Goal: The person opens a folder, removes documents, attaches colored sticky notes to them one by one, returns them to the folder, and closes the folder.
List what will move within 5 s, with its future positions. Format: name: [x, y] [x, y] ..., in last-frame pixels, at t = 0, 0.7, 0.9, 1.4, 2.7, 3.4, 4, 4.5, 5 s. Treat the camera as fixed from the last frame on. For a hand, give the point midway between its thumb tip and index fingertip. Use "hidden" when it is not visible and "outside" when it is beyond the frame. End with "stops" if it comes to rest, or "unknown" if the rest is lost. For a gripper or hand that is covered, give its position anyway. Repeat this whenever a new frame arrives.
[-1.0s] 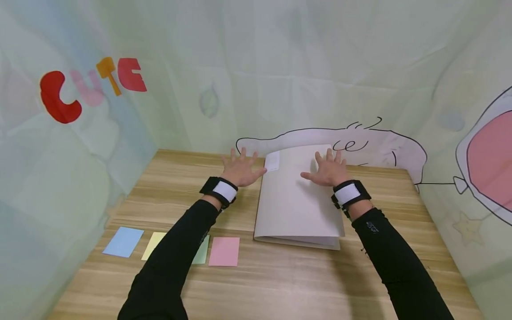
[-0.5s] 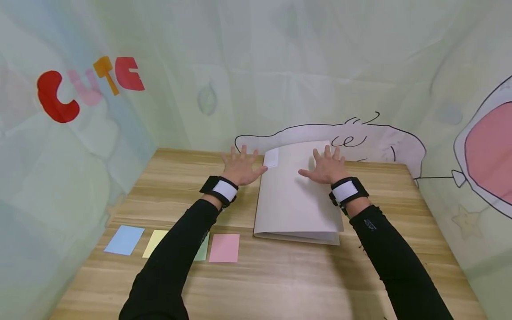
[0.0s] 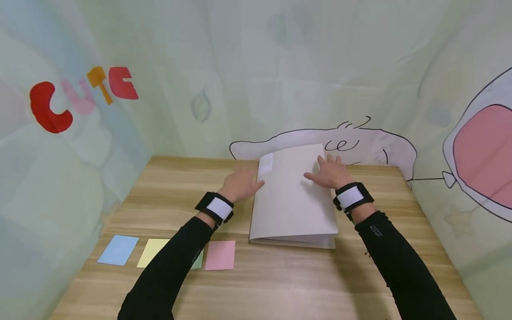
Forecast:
white folder with metal clip: [293, 196] [294, 194] [293, 194] [293, 192] [260, 203] [253, 198] stops
left hand: [250, 176] [259, 221] [260, 224] [253, 222] [240, 218] [213, 214] [166, 202] [197, 209] [232, 198]
right hand: [302, 165] [323, 171] [326, 177] [317, 189] [298, 210] stops

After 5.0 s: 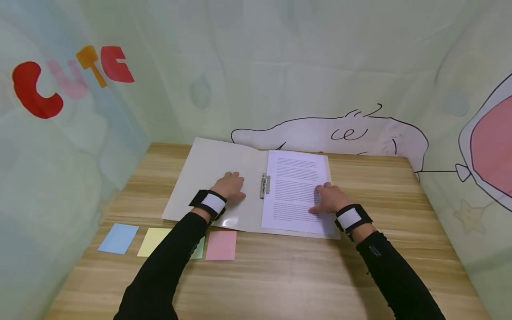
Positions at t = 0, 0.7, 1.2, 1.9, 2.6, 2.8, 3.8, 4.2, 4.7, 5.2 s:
left hand: [233, 189] [254, 185] [255, 189] [251, 194] [250, 191] [253, 189] [259, 164] [259, 164] [256, 171] [253, 177]

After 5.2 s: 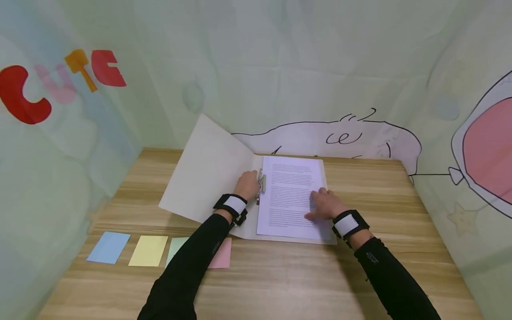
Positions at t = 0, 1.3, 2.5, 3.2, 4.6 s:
white folder with metal clip: [249, 192] [249, 192] [250, 192] [252, 192] [237, 190]
stack of printed documents: [293, 197] [293, 197] [293, 197] [293, 197] [304, 196]
left hand: [248, 181] [218, 242] [208, 199] [219, 205] [202, 204]

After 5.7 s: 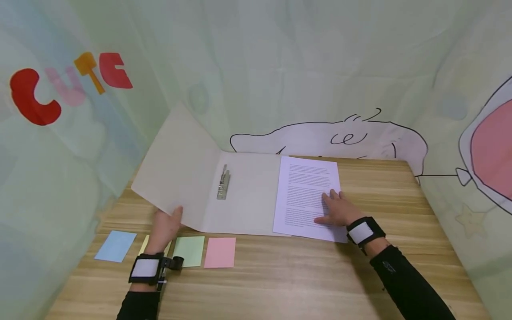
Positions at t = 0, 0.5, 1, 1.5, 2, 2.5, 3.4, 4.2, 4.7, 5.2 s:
white folder with metal clip: [210, 188] [193, 184] [182, 184] [169, 183] [157, 182] [150, 181] stops
pink sticky note pad: [220, 252] [220, 252] [220, 252] [220, 252] [220, 252] [220, 252] [220, 252] [220, 252] [221, 252] [258, 222]
left hand: [172, 203] [153, 202] [140, 202] [123, 199] [112, 199] [104, 198] [112, 220] [223, 247] [225, 242] [259, 210]

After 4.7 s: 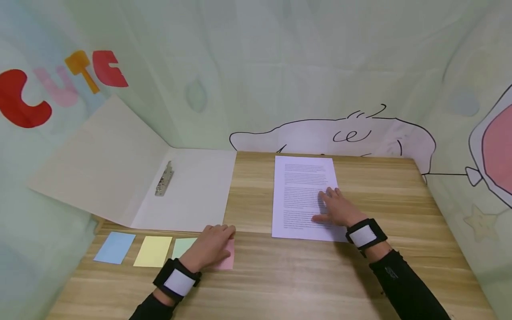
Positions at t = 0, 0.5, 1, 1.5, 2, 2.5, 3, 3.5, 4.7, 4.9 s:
pink sticky note pad: [221, 254] [258, 224] [280, 200] [285, 195] [292, 190] stops
left hand: [224, 244] [258, 212] [277, 184] [280, 184] [288, 193] [291, 193] [290, 189] [283, 185] [277, 182] [275, 180]
right hand: [306, 205] [292, 204] [280, 210] [284, 204] [291, 199] [293, 197] [291, 196] stops

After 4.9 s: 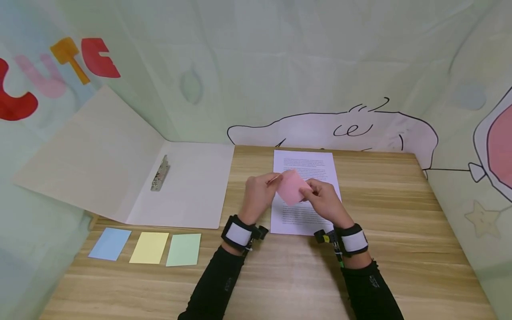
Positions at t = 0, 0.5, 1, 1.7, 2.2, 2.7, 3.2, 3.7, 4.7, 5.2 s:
pink sticky note pad: [294, 188] [293, 188] [294, 187] [343, 174] [356, 173] stops
single pink sticky note: [276, 180] [275, 175] [267, 171] [258, 167] [261, 167] [271, 174] [281, 179] [290, 175] stops
left hand: [274, 176] [265, 171] [255, 167] [248, 172] [251, 172] [263, 174] [267, 177] [274, 172] [275, 174] [275, 177]
right hand: [288, 189] [289, 188] [292, 187] [338, 176] [349, 176] [354, 180] [354, 178] [296, 164] [283, 167] [281, 166]

